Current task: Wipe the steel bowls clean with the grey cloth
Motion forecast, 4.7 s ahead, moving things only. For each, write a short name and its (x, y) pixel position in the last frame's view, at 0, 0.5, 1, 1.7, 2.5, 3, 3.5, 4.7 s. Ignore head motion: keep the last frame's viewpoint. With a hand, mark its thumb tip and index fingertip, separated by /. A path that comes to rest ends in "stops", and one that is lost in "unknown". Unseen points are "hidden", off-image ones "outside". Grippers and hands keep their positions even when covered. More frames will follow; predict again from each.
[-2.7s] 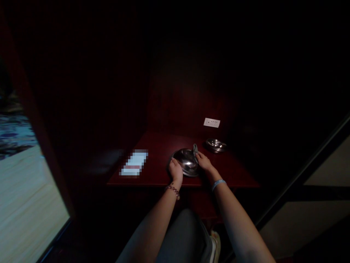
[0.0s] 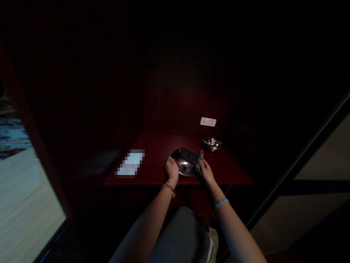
grey cloth: (200, 161) (196, 173) (206, 175) (198, 171) (180, 163) (179, 155) (187, 151) (197, 158)
right hand: (200, 160)/(197, 159) (199, 173)/(195, 170) (212, 174)/(205, 170) (198, 172)/(202, 164) (181, 173)/(176, 162) (179, 158)/(178, 150) (188, 154)/(188, 149) (199, 159)/(195, 159)

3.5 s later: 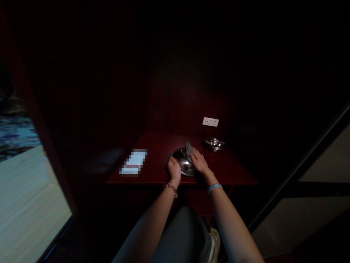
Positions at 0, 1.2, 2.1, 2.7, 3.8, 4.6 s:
grey cloth: (190, 150) (200, 158) (185, 151) (189, 166) (180, 152) (201, 157)
right hand: (191, 154)/(191, 149) (202, 159)/(197, 159) (185, 153)/(183, 147) (191, 171)/(188, 160) (181, 148)/(179, 146) (203, 155)/(199, 162)

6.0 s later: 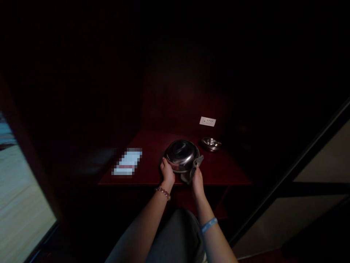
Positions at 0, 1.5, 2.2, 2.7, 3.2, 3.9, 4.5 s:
steel bowl: (182, 157) (186, 153) (189, 155) (190, 154) (188, 154) stops
grey cloth: (192, 169) (197, 163) (204, 165) (202, 165) stops
left hand: (164, 157)/(169, 157) (184, 156)/(185, 157) (175, 155)/(178, 153) (179, 155)/(181, 156) (175, 154)/(179, 155) (173, 155)/(177, 154) (172, 154)/(175, 154)
right hand: (196, 163)/(190, 162) (197, 159)/(194, 158) (202, 156)/(197, 156) (201, 157)/(197, 156) (201, 158)/(195, 156) stops

